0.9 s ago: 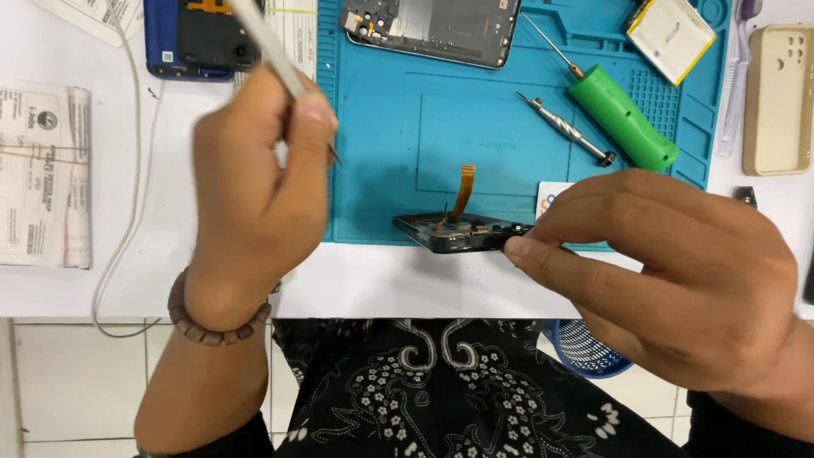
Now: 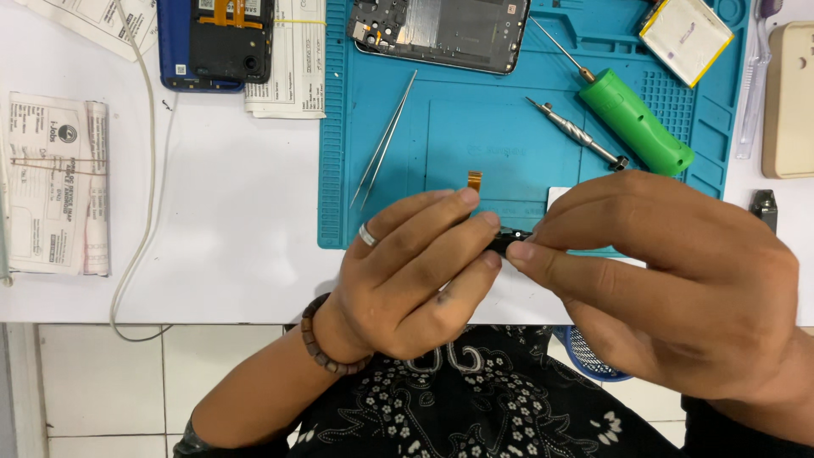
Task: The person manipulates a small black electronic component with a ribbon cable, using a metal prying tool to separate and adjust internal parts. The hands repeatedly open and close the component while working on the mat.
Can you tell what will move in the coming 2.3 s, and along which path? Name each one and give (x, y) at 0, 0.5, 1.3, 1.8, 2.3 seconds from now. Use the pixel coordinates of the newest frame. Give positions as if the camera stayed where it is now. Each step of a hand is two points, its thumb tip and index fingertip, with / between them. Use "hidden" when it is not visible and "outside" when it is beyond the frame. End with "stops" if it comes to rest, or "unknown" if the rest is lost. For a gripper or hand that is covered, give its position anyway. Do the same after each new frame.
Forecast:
black phone assembly with orange ribbon cable: (483, 240) (483, 233) (485, 234) (489, 235) (497, 232)
right hand: (574, 291)/(520, 259) (545, 263)/(524, 243) (551, 251)/(546, 253) (562, 242)/(536, 239) (556, 234)/(552, 237)

